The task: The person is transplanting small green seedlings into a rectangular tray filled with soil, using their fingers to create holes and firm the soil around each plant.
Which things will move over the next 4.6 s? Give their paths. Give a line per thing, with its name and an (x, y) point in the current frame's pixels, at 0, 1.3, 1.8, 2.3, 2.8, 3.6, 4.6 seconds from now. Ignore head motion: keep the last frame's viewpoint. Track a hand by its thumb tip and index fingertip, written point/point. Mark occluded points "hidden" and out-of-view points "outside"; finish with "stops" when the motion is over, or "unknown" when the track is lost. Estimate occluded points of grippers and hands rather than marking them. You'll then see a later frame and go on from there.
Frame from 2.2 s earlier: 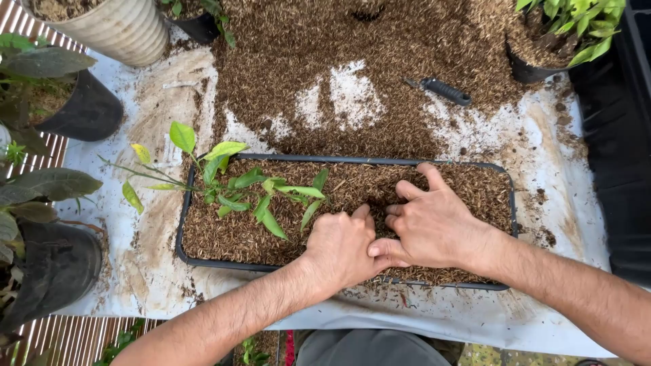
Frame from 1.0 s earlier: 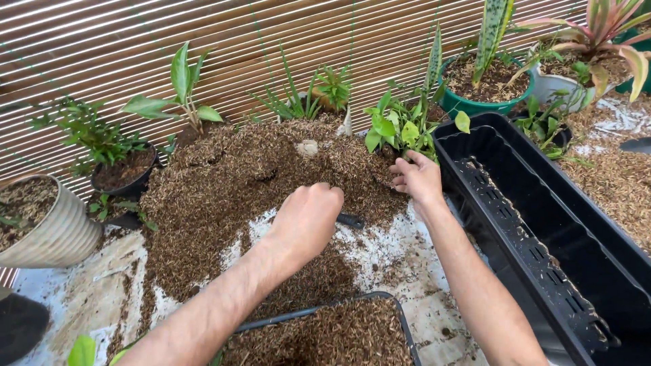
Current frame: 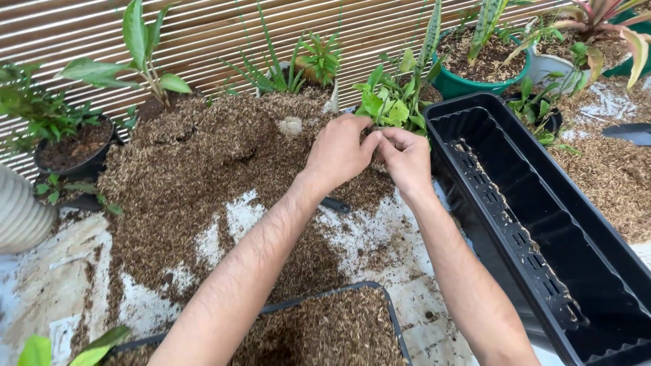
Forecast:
thin seedling with long stem and pale leaf: hidden (236, 359) (245, 344) (244, 339) (246, 338) (249, 341) (248, 349)
left hand: (375, 133)/(371, 126) outside outside outside (261, 364)/outside (269, 365)/outside outside
right hand: (377, 135)/(372, 134) outside/(269, 364) outside/(310, 329) outside/(321, 312) outside/(281, 349) outside outside

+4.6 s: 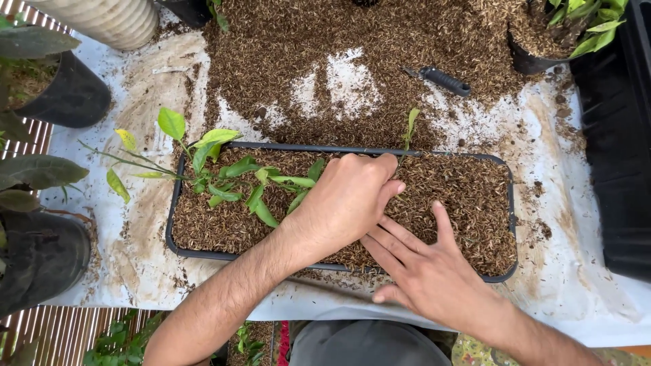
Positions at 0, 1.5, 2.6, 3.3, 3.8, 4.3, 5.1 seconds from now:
thin seedling with long stem and pale leaf: (406, 148) (378, 177) stops
left hand: (399, 188)/(387, 186) (356, 248)/(344, 212) (371, 246)/(364, 217) (386, 260)/(372, 227) (377, 223)/(349, 187) (373, 240)/(345, 202) (388, 240)/(368, 206)
right hand: (369, 298)/(363, 238) (372, 228)/(336, 182) (396, 225)/(382, 204) (405, 254)/(382, 217) (379, 239)/(350, 179) (393, 237)/(376, 197) (397, 260)/(378, 211)

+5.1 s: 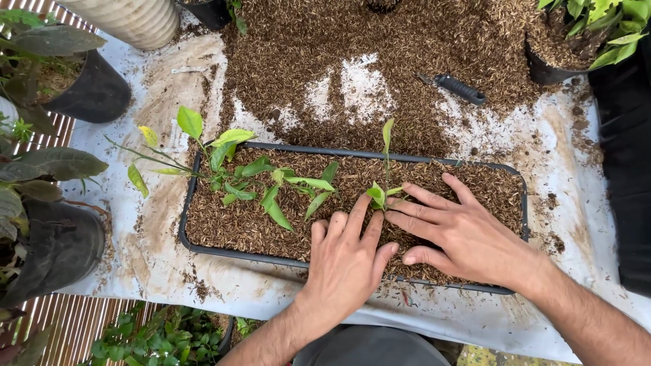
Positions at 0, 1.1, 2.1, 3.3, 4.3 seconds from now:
left hand: (395, 245)/(376, 211) (396, 249)/(372, 209) (379, 254)/(371, 221) (401, 257)/(385, 220) (368, 243)/(358, 218)
right hand: (403, 266)/(386, 215) (398, 265)/(385, 214) (403, 299)/(385, 247) (408, 268)/(393, 212) (393, 266)/(378, 215)

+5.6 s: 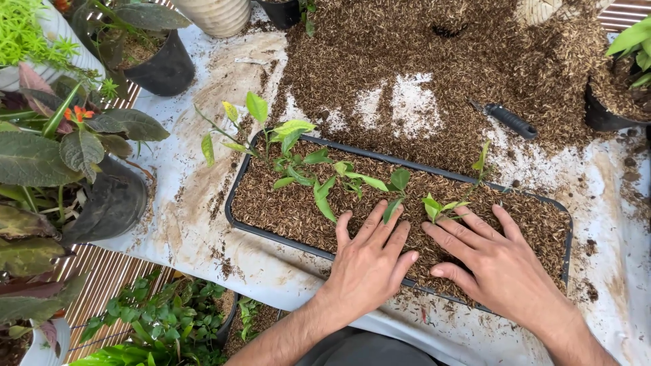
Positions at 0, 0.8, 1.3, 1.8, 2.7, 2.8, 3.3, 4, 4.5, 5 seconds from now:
left hand: (416, 256)/(406, 222) (481, 292)/(483, 241) (475, 290)/(465, 238) (479, 300)/(457, 239) (487, 300)/(459, 235) (489, 299)/(452, 239) (494, 304)/(446, 252) (491, 305)/(441, 251) (492, 304)/(437, 256) (491, 305)/(434, 259)
right hand: (433, 276)/(425, 225) (494, 288)/(490, 244) (489, 281)/(491, 248) (487, 285)/(490, 244) (486, 280)/(483, 239) (473, 281)/(477, 241) (466, 278)/(480, 241) (471, 280)/(477, 243) (463, 277)/(479, 245) (458, 278)/(471, 245)

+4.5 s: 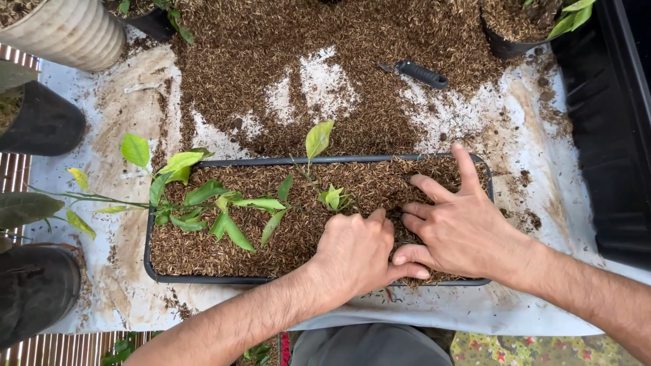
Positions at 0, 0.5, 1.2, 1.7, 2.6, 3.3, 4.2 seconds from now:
left hand: (429, 278)/(375, 240) (429, 279)/(373, 245) (427, 277)/(374, 239) (428, 279)/(373, 242) (427, 282)/(371, 251) (428, 277)/(373, 238) (479, 139)/(487, 128)
right hand: (394, 261)/(412, 217) (391, 264)/(405, 219) (392, 263)/(407, 220) (389, 261)/(408, 221) (393, 267)/(398, 218) (389, 262)/(398, 217) (509, 75)/(527, 77)

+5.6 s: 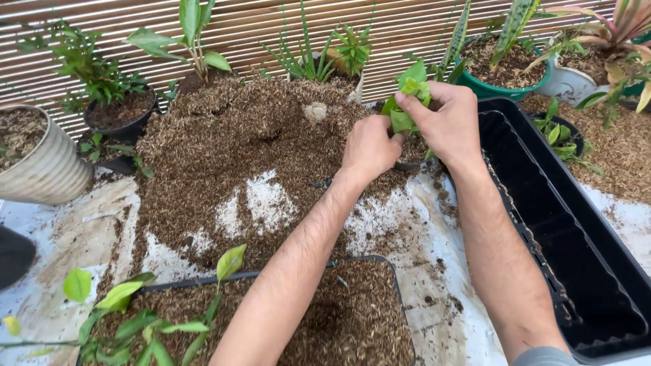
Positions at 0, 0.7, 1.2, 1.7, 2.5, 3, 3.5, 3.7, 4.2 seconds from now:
seedling with broad bright green leaves: (410, 99) (341, 283) (329, 287) (328, 281) (336, 287) (340, 289) (340, 289) (339, 289) (330, 294)
left hand: (403, 138)/(397, 140) (340, 319)/(335, 318) (326, 318)/(319, 321) (327, 312)/(321, 313) (331, 319)/(329, 317) (332, 317)/(328, 321) (333, 318)/(327, 318) (334, 319)/(330, 320) (326, 320)/(325, 321)
right hand: (402, 97)/(402, 106) (333, 300)/(332, 291) (371, 321)/(378, 274) (352, 344)/(362, 282) (346, 357)/(346, 297) (337, 364)/(345, 305) outside/(345, 310) outside/(348, 306) outside/(343, 324)

